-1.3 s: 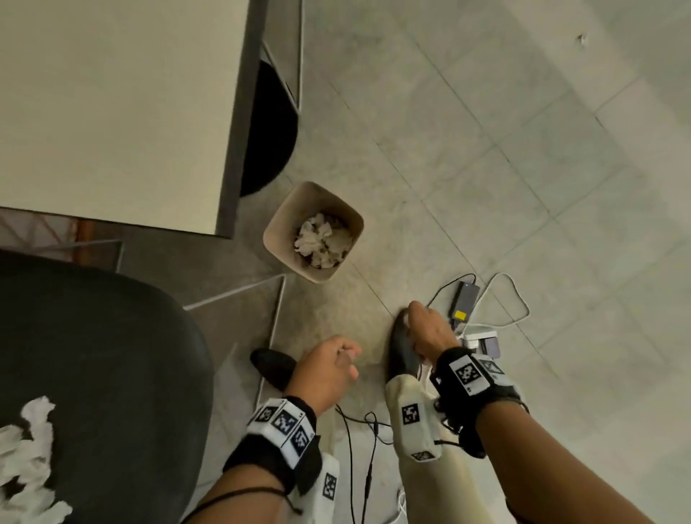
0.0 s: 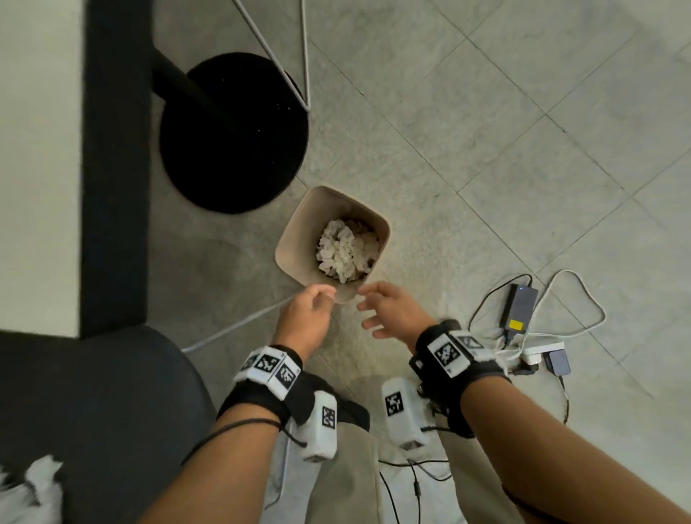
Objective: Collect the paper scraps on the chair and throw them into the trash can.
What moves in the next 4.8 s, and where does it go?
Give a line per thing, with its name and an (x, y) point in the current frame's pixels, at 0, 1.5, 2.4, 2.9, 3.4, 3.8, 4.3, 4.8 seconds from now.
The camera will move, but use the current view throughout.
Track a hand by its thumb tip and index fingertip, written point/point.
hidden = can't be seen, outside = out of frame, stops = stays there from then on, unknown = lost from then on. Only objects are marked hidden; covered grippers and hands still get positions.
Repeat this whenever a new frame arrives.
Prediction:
first wad of crumpled white paper: hidden outside outside outside outside (28, 504) (52, 497) outside
second wad of crumpled white paper: hidden outside (37, 515) (68, 509) (78, 509) (54, 489) (25, 498) outside
left hand: (331, 291)/(338, 289) outside outside outside outside (27, 513)/(33, 515) (45, 505)/(60, 498) outside
right hand: (370, 297)/(355, 293) outside (22, 466)/(2, 487) (44, 485)/(50, 495) (82, 518)/(79, 500) (57, 468)/(38, 490) (4, 479)/outside outside

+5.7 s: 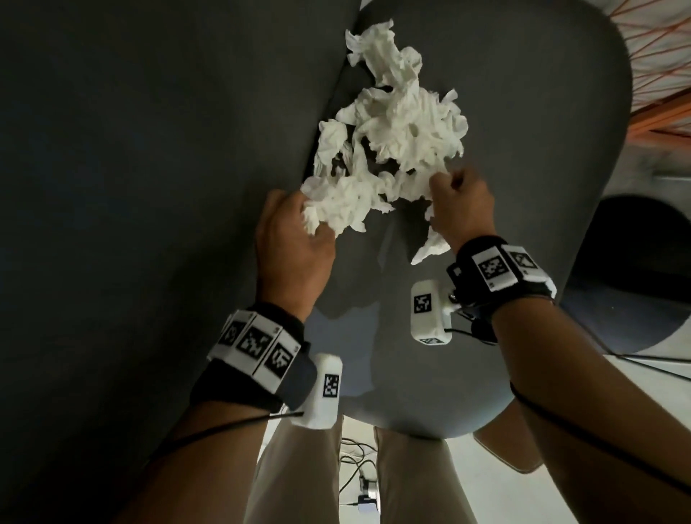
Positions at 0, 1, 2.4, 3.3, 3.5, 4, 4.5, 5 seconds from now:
first wad of crumpled white paper: (327, 207) (338, 221) (342, 322) (364, 344) (378, 350) (398, 347) (429, 398) outside
second wad of crumpled white paper: (432, 240) (400, 230) (374, 276) (410, 274) (413, 279) (437, 306) (530, 452) outside
left hand: (319, 224)/(315, 208) (343, 214)/(333, 216) (344, 311)/(341, 304) (396, 319)/(380, 295) (411, 314)/(405, 298) (443, 325)/(432, 320) (432, 381)/(455, 390) outside
right hand: (439, 177)/(437, 183) (379, 234)/(394, 219) (352, 211)/(376, 220) (428, 246)/(432, 254) (428, 267)/(451, 262) (446, 291)/(430, 300) (503, 445)/(525, 448) outside

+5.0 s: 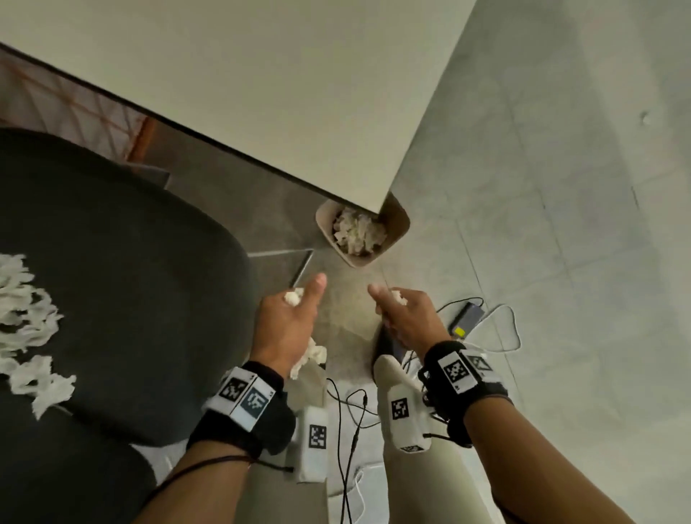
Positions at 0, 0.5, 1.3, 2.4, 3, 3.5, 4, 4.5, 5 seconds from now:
first wad of crumpled white paper: (302, 330) (409, 352) (376, 216) hidden hidden hidden hidden hidden hidden
second wad of crumpled white paper: (397, 297) (394, 267) (391, 237) hidden hidden hidden hidden hidden hidden
third wad of crumpled white paper: (41, 384) (41, 384) (41, 384) (41, 384) (41, 384) (25, 374) (58, 368) (89, 355) (37, 333)
fourth wad of crumpled white paper: (30, 322) (30, 322) (30, 322) (30, 322) (30, 322) (30, 322) (28, 327) (20, 324) (8, 295)
left hand: (324, 276)/(311, 318) (428, 303)/(423, 317) (379, 218)/(382, 209) (267, 351)/(276, 339) (83, 386)/(78, 373) (63, 374)/(35, 356) (64, 381)/(39, 366) (81, 368)/(78, 361) (25, 335)/(15, 339)
right hand: (372, 282)/(382, 314) (468, 302)/(459, 324) (398, 238)/(388, 225) (323, 351)/(311, 341) (114, 338)/(108, 338) (35, 317)/(32, 315) (45, 326)/(18, 319) (8, 310)/(48, 314) (28, 289)/outside

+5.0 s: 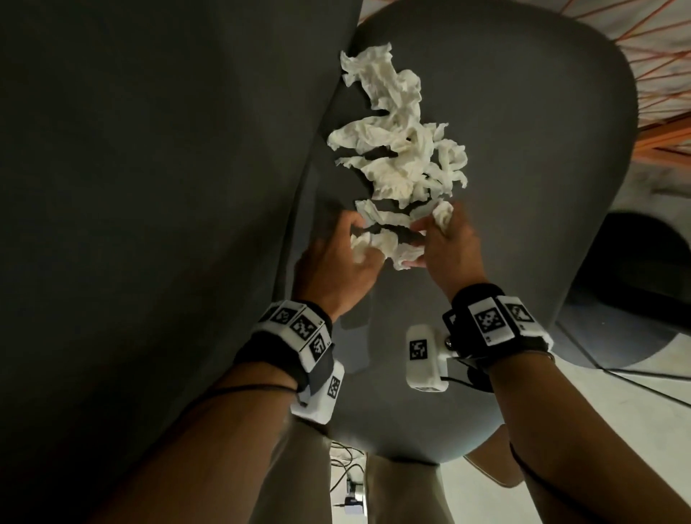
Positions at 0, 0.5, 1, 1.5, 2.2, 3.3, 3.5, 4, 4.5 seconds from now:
third wad of crumpled white paper: (375, 245) (352, 253) (387, 184) (361, 224) (353, 222) (450, 249) (453, 263) (369, 302) (347, 363)
fourth wad of crumpled white paper: (425, 216) (403, 225) (444, 247) (417, 190) (469, 273) (489, 297) (511, 255) (468, 307) (440, 359)
left hand: (377, 249)/(366, 229) (341, 264)/(344, 257) (397, 190)/(387, 166) (357, 225)/(351, 226) (351, 220)/(353, 193) (465, 265)/(441, 253) (451, 274)/(447, 258) (367, 288)/(377, 286) (351, 338)/(356, 328)
right hand: (434, 233)/(425, 208) (402, 236)/(414, 216) (457, 217)/(456, 231) (396, 198)/(411, 167) (484, 261)/(486, 244) (484, 305)/(479, 285) (494, 249)/(497, 247) (468, 242)/(451, 257) (450, 367)/(459, 337)

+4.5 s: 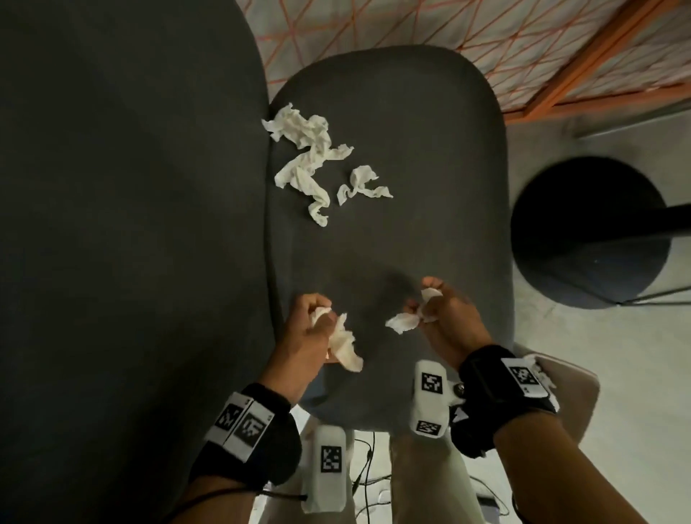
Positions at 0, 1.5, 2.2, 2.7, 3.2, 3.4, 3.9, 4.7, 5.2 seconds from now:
third wad of crumpled white paper: (339, 339) outside (550, 429) hidden hidden hidden hidden hidden hidden
fourth wad of crumpled white paper: (415, 312) hidden (557, 446) hidden hidden hidden hidden hidden hidden
left hand: (331, 313)/(333, 305) outside (581, 428)/(558, 432) (568, 436)/(560, 425) (514, 519)/(512, 513) (472, 510)/(474, 504) (374, 376)/(382, 371) (317, 153)/(303, 132) (286, 120)/(280, 121)
right hand: (426, 316)/(421, 287) outside (582, 446)/(568, 432) (563, 457)/(556, 440) outside/(484, 514) outside/(466, 517) (443, 385)/(433, 372) (367, 192)/(361, 177) (364, 172)/(367, 184)

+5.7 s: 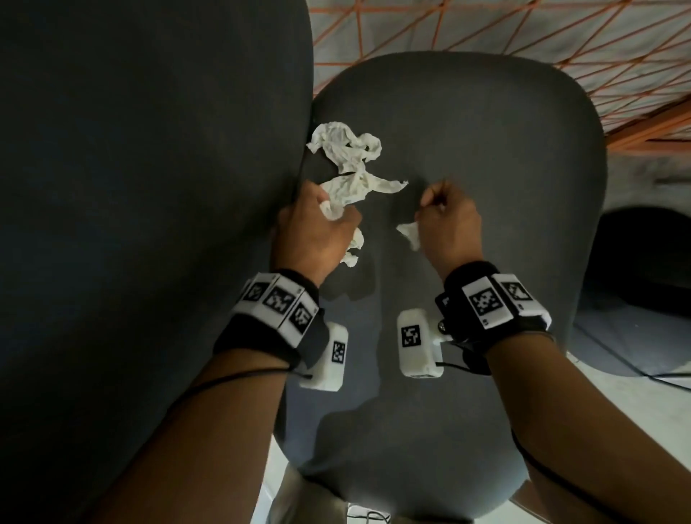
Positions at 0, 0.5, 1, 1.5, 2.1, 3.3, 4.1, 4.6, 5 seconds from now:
fifth wad of crumpled white paper: (343, 194) (343, 251) (372, 157) (343, 199) (362, 321) (415, 512) outside (561, 509) (538, 471)
twisted white paper scraps: (409, 233) (405, 219) (418, 278) (395, 279) (404, 368) outside outside outside (550, 514)
left hand: (356, 209)/(333, 201) (337, 269)/(332, 272) (389, 177)/(374, 138) (371, 212)/(370, 211) (376, 321)/(379, 311) outside outside outside outside/(560, 501)
right hand: (435, 212)/(422, 205) (401, 188)/(409, 193) (455, 251)/(445, 242) (362, 225)/(380, 195) (419, 341)/(418, 348) outside outside outside outside

